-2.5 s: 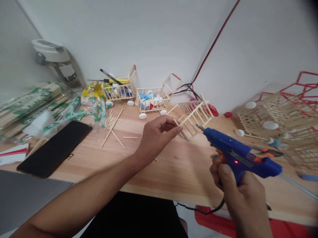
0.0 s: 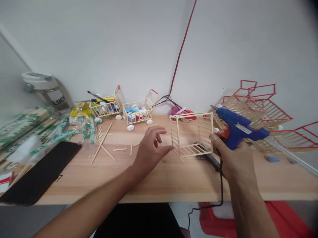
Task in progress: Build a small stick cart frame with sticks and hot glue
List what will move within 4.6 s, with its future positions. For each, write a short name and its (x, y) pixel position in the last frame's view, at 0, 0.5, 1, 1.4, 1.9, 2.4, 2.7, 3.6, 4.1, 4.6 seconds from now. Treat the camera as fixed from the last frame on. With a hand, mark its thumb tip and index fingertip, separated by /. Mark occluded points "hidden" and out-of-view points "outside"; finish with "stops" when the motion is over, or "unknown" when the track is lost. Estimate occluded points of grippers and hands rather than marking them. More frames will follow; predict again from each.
blue hot glue gun: (238, 128) (231, 131) (241, 167) (211, 164) (208, 162) (207, 161) (208, 162) (205, 163) (207, 162) (215, 159)
unfinished wooden stick cart frame: (192, 135) (186, 132) (192, 121) (195, 121) (198, 121) (199, 122) (199, 122) (199, 123) (199, 124) (194, 121)
left hand: (173, 146)/(167, 133) (175, 146)/(168, 135) (172, 145)/(163, 124) stops
right hand: (210, 133)/(217, 135) (203, 135)/(209, 134) (227, 181)/(219, 184) (202, 173)/(197, 178) (199, 170)/(198, 183) (198, 169)/(205, 191) (199, 169)/(205, 191) (196, 172)/(201, 187) (197, 170)/(203, 188) (208, 167)/(198, 174)

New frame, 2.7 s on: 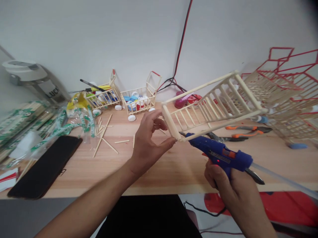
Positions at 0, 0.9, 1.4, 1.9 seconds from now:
blue hot glue gun: (222, 154) (218, 155) (220, 153) (230, 150)
unfinished wooden stick cart frame: (214, 107) (213, 108) (213, 110) (206, 105)
right hand: (211, 163)/(217, 185) (207, 165)/(212, 180) (208, 163)/(214, 181) (222, 160)/(209, 167)

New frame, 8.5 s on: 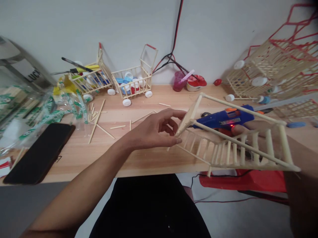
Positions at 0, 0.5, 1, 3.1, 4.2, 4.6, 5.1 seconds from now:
unfinished wooden stick cart frame: (236, 139) (235, 138) (223, 116) (167, 77) (160, 72) (177, 96) (179, 106)
left hand: (182, 143)/(195, 120) (182, 143)/(195, 120) (180, 131)/(182, 104) (156, 97)/(150, 83) (146, 87)/(148, 88) (162, 101)/(161, 109) (166, 104)/(166, 101)

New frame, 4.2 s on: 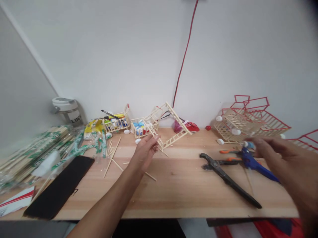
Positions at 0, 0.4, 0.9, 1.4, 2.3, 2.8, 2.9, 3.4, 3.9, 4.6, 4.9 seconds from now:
unfinished wooden stick cart frame: (168, 127) (179, 141) (180, 148) (182, 145) (192, 139) (184, 140) (185, 139) (183, 140) (182, 141) (191, 141) (186, 138)
left hand: (160, 136)/(160, 135) (169, 144)/(168, 149) (172, 147)/(172, 143) (171, 143)/(172, 137) (168, 146)/(173, 136) (162, 159)/(160, 160) (160, 160)/(159, 162) (149, 149)/(152, 147) (150, 149)/(153, 148) (151, 147)/(154, 146) (153, 146)/(156, 141)
right hand: (255, 143)/(248, 139) (207, 130)/(199, 132) (199, 134)/(191, 138) (200, 138)/(195, 139) (207, 137)/(206, 138) (196, 140)/(196, 140) (197, 139)/(196, 139) (194, 141)/(193, 141) (191, 144)/(190, 144) (203, 136)/(200, 137) (200, 133)/(197, 132)

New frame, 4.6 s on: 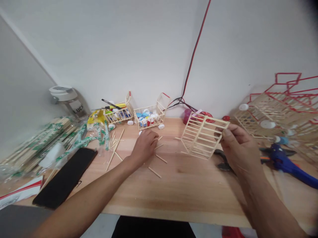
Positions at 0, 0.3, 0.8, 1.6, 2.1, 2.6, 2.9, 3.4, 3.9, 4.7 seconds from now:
unfinished wooden stick cart frame: (204, 136) (197, 131) (190, 136) (187, 138) stops
small bunch of short wooden sticks: (161, 159) (161, 159) (161, 159) (161, 159) (161, 159) (161, 159) (161, 159) (154, 142) (163, 160) (177, 144)
left hand: (155, 140)/(159, 139) (158, 140)/(161, 134) (165, 141)/(167, 139) (168, 141)/(171, 142) (173, 141)/(175, 140) (153, 138)/(155, 139) (157, 142)/(157, 142) (148, 142)/(152, 142) (159, 155)/(159, 158) (178, 147)/(174, 149)
right hand: (222, 130)/(217, 131) (218, 127)/(213, 125) (207, 132)/(207, 136) (205, 134)/(202, 137) (214, 131)/(206, 131) unknown

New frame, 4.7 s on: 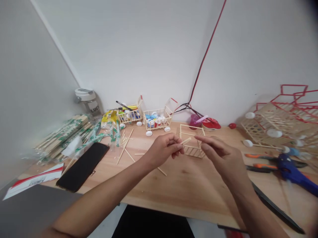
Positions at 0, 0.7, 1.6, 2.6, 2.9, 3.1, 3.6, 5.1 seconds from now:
unfinished wooden stick cart frame: (192, 141) (192, 141) (192, 141) (194, 141) (193, 141) (193, 141) (199, 149) (192, 153)
small bunch of short wooden sticks: (184, 142) (199, 126) (201, 118) (208, 129) (208, 130) (213, 132) (236, 164) (198, 186)
left hand: (184, 146)/(181, 148) (172, 133)/(176, 133) (170, 135)/(175, 133) (181, 145)/(182, 141) (179, 143)/(182, 144) (177, 139)/(181, 142) (179, 130)/(180, 134) (189, 133)/(194, 133)
right hand: (202, 144)/(197, 139) (200, 122)/(199, 124) (204, 113)/(202, 115) (207, 123)/(206, 129) (208, 123)/(206, 129) (212, 124)/(211, 132) (236, 151)/(230, 158) (201, 176)/(196, 182)

